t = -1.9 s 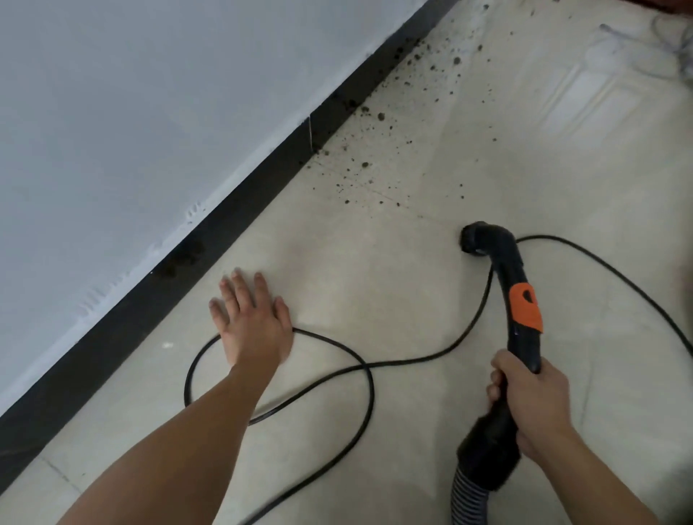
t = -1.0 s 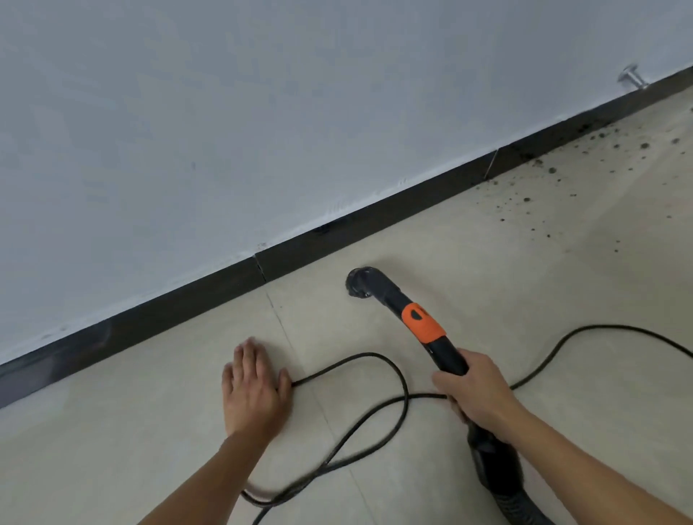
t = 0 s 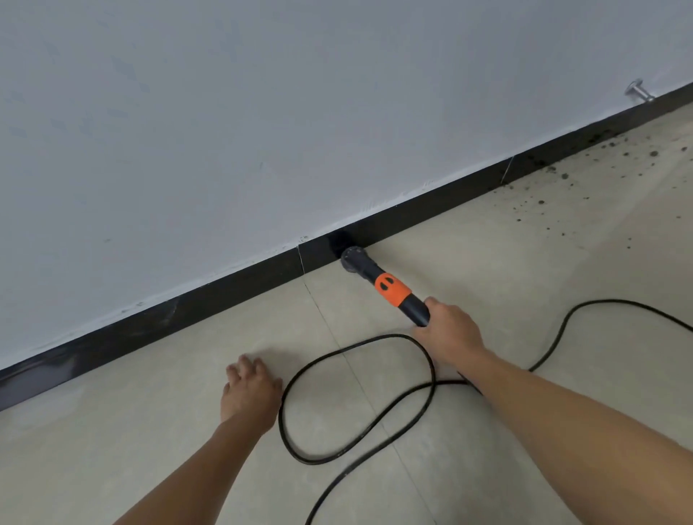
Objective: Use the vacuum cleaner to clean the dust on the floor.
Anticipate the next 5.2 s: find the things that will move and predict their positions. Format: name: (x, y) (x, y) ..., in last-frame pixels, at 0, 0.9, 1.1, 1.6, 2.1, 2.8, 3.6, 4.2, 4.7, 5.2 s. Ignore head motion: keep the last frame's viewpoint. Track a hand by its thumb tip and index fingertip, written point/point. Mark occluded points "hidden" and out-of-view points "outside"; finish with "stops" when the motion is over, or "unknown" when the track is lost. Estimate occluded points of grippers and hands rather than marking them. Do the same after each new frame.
black and orange vacuum wand with brush nozzle and hose: (401, 298) (531, 259) (546, 229) (590, 184) (561, 210) (574, 235) (567, 217) (621, 200) (565, 266) (682, 307)
left hand: (275, 378)/(259, 365) (474, 262)/(447, 246) (499, 244)/(466, 232) (498, 243)/(464, 232) (501, 239)/(467, 228) (501, 239)/(465, 231) (500, 241)/(465, 232) (498, 243)/(465, 232) (498, 243)/(467, 233) (509, 268)/(488, 248)
right hand: (417, 326)/(427, 317) (545, 287)/(555, 278) (559, 258)/(567, 249) (588, 210)/(600, 204) (567, 236)/(576, 229) (584, 261)/(596, 254) (577, 243)/(586, 235) (610, 229)/(619, 227) (573, 298)/(587, 292) (666, 342)/(682, 342)

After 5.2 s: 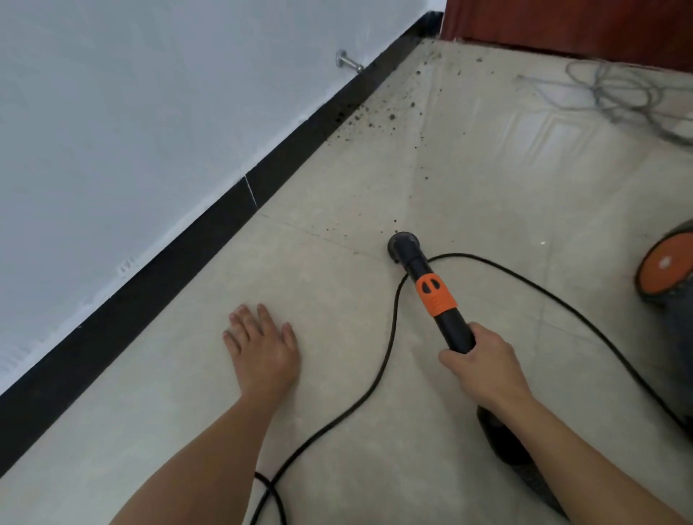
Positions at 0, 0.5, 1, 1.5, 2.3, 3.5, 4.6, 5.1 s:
black and orange vacuum wand with brush nozzle and hose: (442, 306) (424, 270) (350, 303) (425, 230) (420, 189) (373, 370) (498, 304) (467, 263)
left hand: (283, 324)/(255, 306) (284, 328)/(257, 308) (283, 330)/(258, 308) (285, 329)/(259, 309) (286, 329)/(258, 310) (283, 360)/(253, 331) (281, 358)/(254, 336) (351, 287)/(337, 265)
right hand: (443, 354)/(454, 348) (432, 313)/(443, 304) (372, 339)/(379, 325) (422, 268)/(432, 259) (416, 221)/(427, 213) (395, 417)/(405, 399) (503, 344)/(523, 340) (476, 293)/(494, 287)

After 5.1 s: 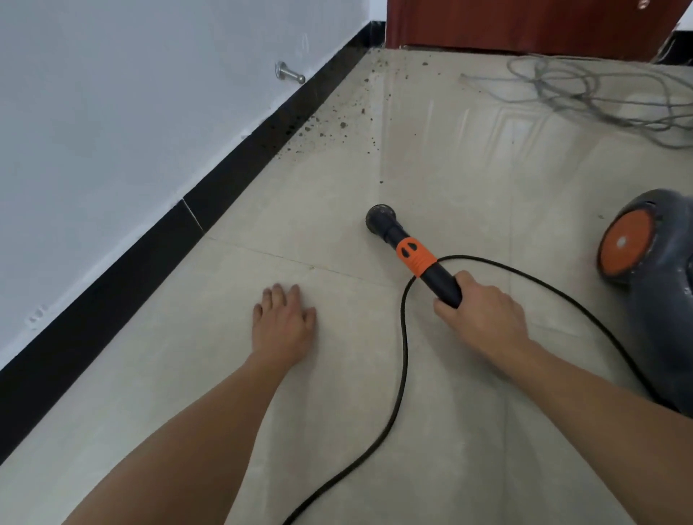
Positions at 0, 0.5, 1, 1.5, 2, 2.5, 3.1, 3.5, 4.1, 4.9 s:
black and orange vacuum wand with brush nozzle and hose: (424, 266) (396, 187) (412, 141) (384, 118) (359, 150) (348, 114) (330, 139) (340, 132) (344, 167) (326, 175)
left hand: (308, 306)/(291, 284) (317, 248)/(295, 236) (316, 258)/(293, 252) (316, 245)/(295, 250) (303, 238)/(290, 238) (276, 205)/(254, 200) (277, 210)/(257, 210) (276, 205)/(256, 205) (273, 202)/(252, 198) (269, 212)/(247, 206)
right hand: (437, 297)/(455, 289) (400, 215)/(413, 212) (402, 165)/(407, 172) (375, 138)/(380, 145) (355, 175)/(360, 181) (344, 134)/(350, 139) (330, 163)/(335, 166) (341, 154)/(346, 158) (345, 191)/(350, 193) (330, 202)/(336, 204)

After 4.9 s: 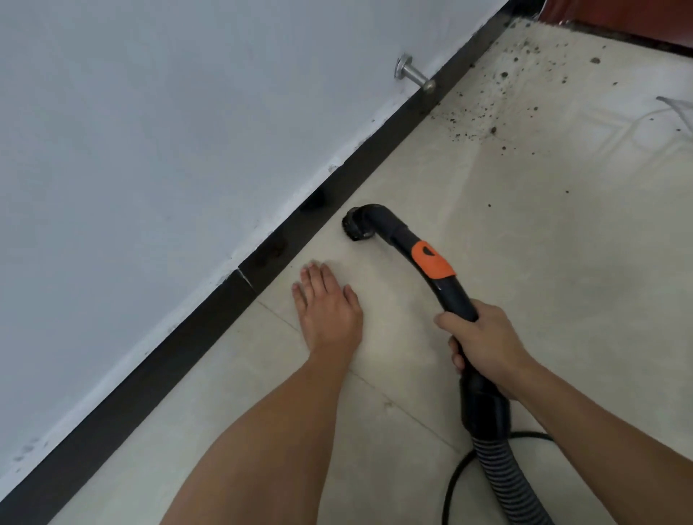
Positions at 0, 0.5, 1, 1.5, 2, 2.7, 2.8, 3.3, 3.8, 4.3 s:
black and orange vacuum wand with brush nozzle and hose: (441, 274) (389, 333) (593, 283) (683, 282) (596, 247) (620, 232) (583, 238) (660, 205) (606, 182) (526, 168)
left hand: (344, 287)/(317, 266) (274, 351)/(243, 339) (395, 276)/(378, 254) (440, 227)/(410, 211) (442, 227)/(406, 211) (445, 229)/(410, 221) (445, 232)/(411, 222) (445, 181)/(427, 166) stops
right hand: (438, 320)/(445, 324) (397, 389)/(407, 393) (564, 324)/(570, 333) (637, 307)/(645, 319) (574, 276)/(588, 280) (594, 266)/(603, 271) (565, 278)/(574, 281) (624, 237)/(633, 241) (587, 215)/(598, 214) (520, 195)/(525, 198)

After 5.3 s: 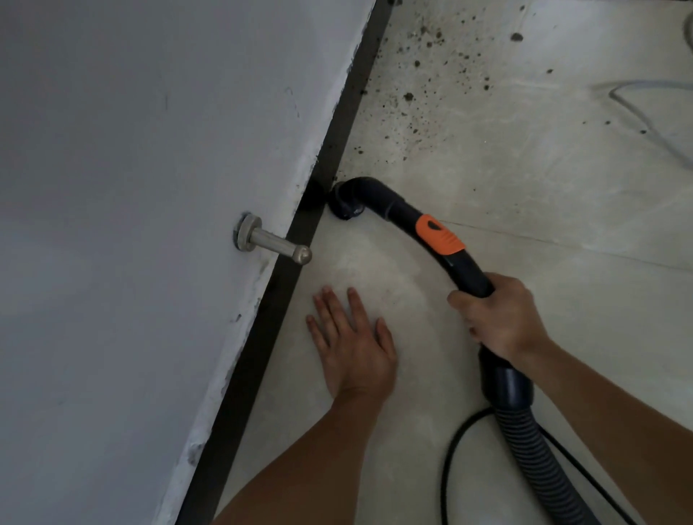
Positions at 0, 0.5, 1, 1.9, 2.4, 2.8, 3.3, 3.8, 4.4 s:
black and orange vacuum wand with brush nozzle and hose: (453, 250) (438, 215) (661, 245) (659, 247) (574, 154) (479, 176) (443, 170) (676, 253) outside
left hand: (377, 321)/(346, 293) (377, 321)/(346, 293) (377, 323)/(346, 294) (376, 325)/(344, 298) (374, 325)/(345, 297) (377, 322)/(346, 297) (374, 324)/(345, 298) (375, 321)/(347, 302) (530, 324)/(511, 271)
right hand: (450, 295)/(461, 301) (433, 261)/(439, 264) (626, 307)/(643, 310) (641, 307)/(656, 311) (550, 208)/(561, 209) (475, 222)/(486, 226) (439, 215)/(451, 216) (659, 314)/(666, 320) outside

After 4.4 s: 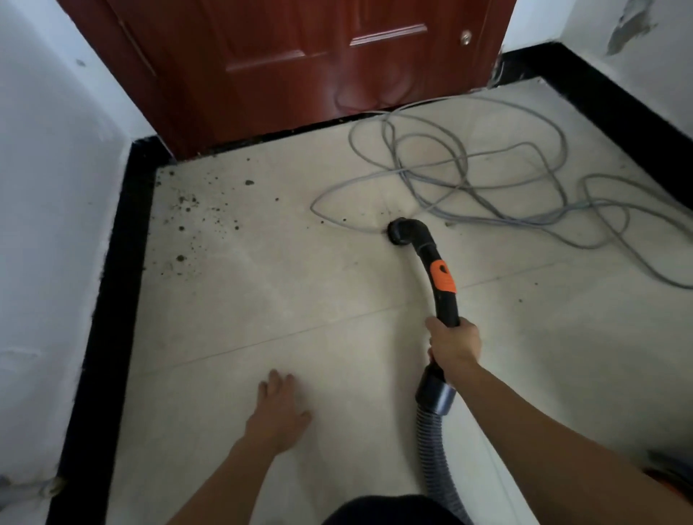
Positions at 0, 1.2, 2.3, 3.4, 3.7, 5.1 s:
black and orange vacuum wand with brush nozzle and hose: (444, 288) (498, 289) (320, 212) (259, 200) (215, 215) (209, 237)
left hand: (307, 406)/(288, 367) (297, 407)/(286, 354) (257, 333)/(237, 310) (248, 337)/(232, 324) (210, 370)/(194, 371) (209, 370)/(191, 370)
right hand: (431, 324)/(434, 328) (474, 319)/(477, 329) (317, 244)/(325, 246) (260, 226)/(271, 230) (218, 241)/(231, 240) (218, 263)/(229, 258)

